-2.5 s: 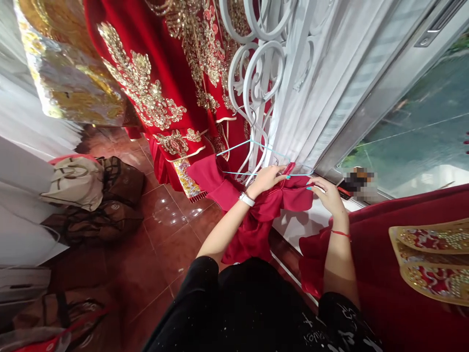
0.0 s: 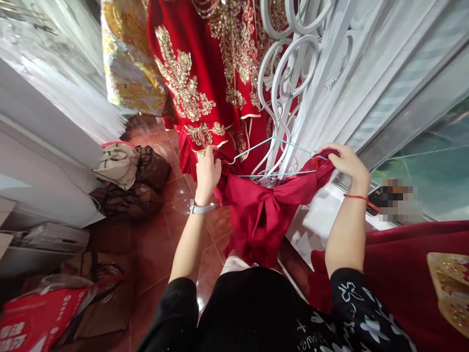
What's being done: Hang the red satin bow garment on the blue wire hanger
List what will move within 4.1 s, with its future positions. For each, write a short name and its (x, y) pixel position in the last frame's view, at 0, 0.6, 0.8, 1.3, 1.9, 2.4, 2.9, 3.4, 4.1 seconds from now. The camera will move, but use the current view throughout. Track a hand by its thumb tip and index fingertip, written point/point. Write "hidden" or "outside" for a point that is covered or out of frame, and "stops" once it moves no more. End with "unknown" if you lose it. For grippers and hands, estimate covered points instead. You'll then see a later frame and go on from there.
red satin bow garment: (264, 207) (258, 208) (258, 206) (256, 221) (269, 226) (267, 227) (263, 227) (257, 222) (263, 219)
blue wire hanger: (273, 159) (268, 161) (270, 159) (245, 161) (261, 159) (257, 160) (264, 158) (274, 161) (274, 158)
left hand: (214, 163)/(217, 150) (211, 165)/(214, 155) (207, 166)/(210, 157) (208, 181)/(207, 173) (259, 191)/(262, 175) (248, 200)/(252, 199) (223, 203)/(222, 209) (209, 176)/(208, 177) (225, 170)/(226, 159)
right hand: (328, 158)/(314, 157) (314, 163)/(305, 163) (328, 160)/(318, 162) (328, 184)/(324, 191) (315, 185)/(320, 179) (299, 177)/(297, 175) (299, 174)/(299, 171) (316, 154)/(314, 164) (310, 157)/(313, 158)

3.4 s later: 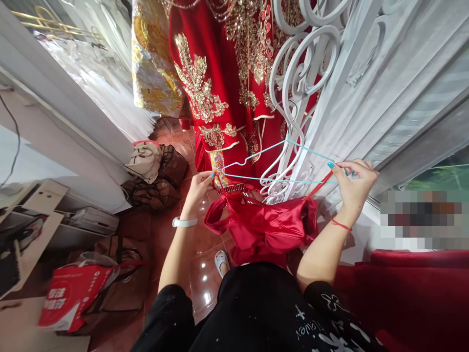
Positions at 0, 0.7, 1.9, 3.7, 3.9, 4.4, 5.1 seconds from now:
red satin bow garment: (262, 227) (269, 225) (260, 223) (272, 221) (273, 222) (282, 221) (281, 219)
left hand: (218, 175)/(217, 177) (234, 171)/(235, 160) (215, 172)/(212, 161) (246, 170)/(246, 168) stops
right hand: (334, 159)/(332, 170) (326, 161)/(330, 162) (247, 176)/(248, 181) (321, 212)/(328, 215) (336, 205)/(335, 207) (360, 185)/(356, 182) (333, 170)/(333, 159)

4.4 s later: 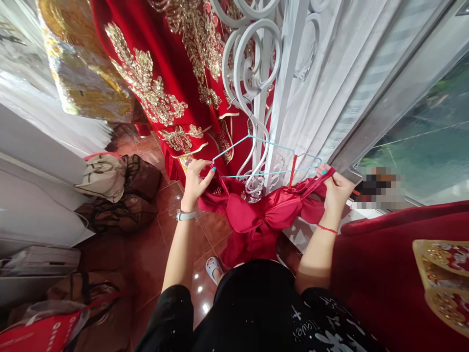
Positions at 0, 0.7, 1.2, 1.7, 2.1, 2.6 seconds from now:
red satin bow garment: (260, 217) (259, 215) (259, 209) (256, 207) stops
left hand: (216, 169)/(214, 168) (215, 172)/(215, 170) (212, 176)/(205, 164) (211, 200)/(202, 185) (201, 191)/(201, 187) (223, 173)/(220, 164)
right hand: (322, 170)/(319, 169) (298, 160)/(296, 150) (218, 179)/(211, 169) (217, 177)/(214, 177) (219, 179)/(216, 179) (222, 180)/(214, 179)

